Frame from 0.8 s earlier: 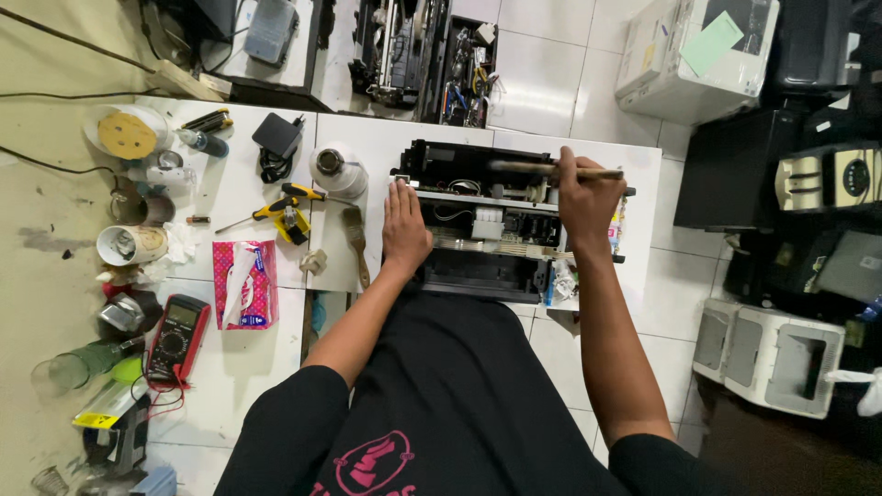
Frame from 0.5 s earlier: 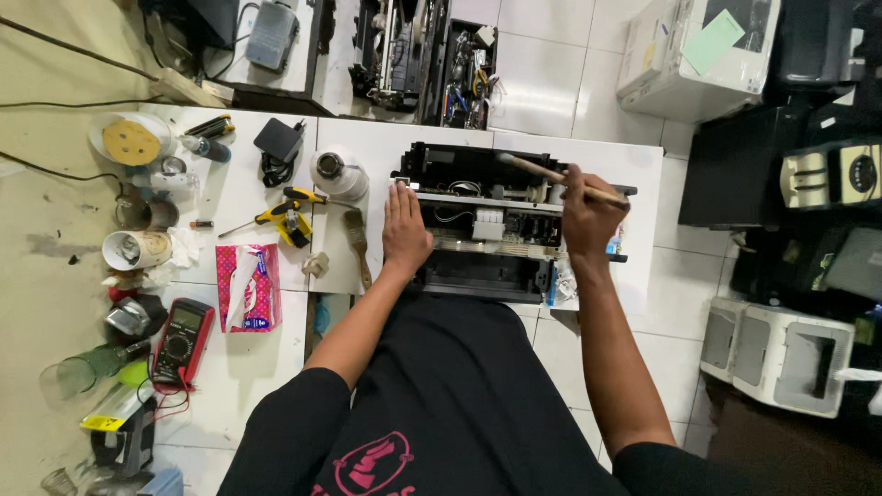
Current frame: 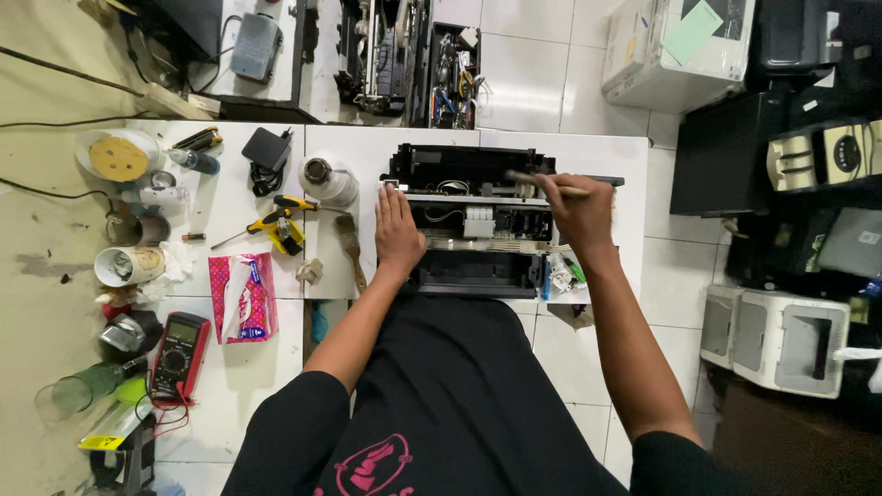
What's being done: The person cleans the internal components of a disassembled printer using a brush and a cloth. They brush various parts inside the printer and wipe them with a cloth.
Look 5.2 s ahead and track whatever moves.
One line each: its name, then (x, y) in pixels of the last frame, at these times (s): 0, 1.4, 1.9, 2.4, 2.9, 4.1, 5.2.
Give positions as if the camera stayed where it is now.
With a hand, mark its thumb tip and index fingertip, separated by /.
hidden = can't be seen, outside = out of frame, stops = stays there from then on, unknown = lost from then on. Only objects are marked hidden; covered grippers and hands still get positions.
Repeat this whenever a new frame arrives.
long wooden-handled brush: (549, 183) (516, 177) (461, 179) (433, 172) (419, 178) (539, 195) (591, 176)
right hand: (538, 176)/(539, 188) (516, 172)/(512, 174) (466, 179)/(461, 183) (430, 177)/(429, 175) (415, 173)/(416, 177) (531, 198)/(532, 198) (598, 167)/(593, 176)

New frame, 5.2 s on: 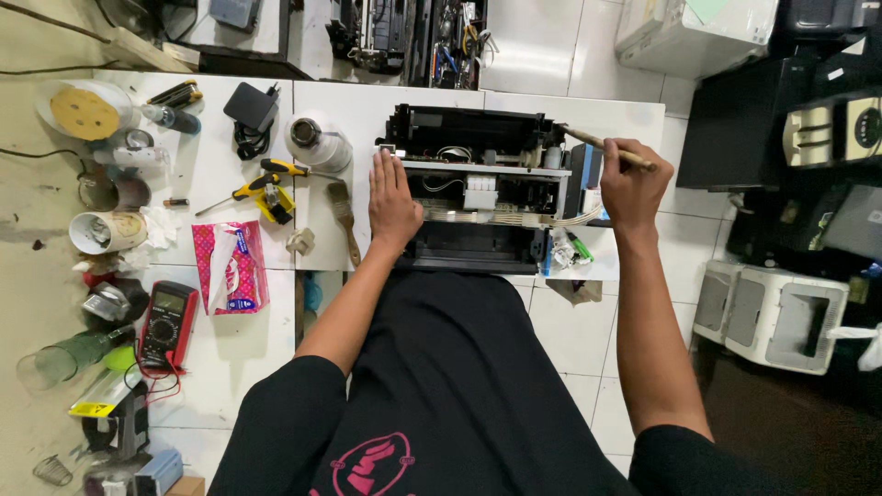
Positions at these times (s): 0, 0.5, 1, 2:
long wooden-handled brush: (605, 146) (601, 152) (609, 157) (610, 171)
left hand: (410, 204)/(396, 158) (410, 203)/(396, 158) (409, 205)/(397, 158) (492, 213)/(499, 193)
right hand: (613, 137)/(606, 146) (612, 140)/(602, 156) (625, 144)/(613, 163) (636, 160)/(618, 170)

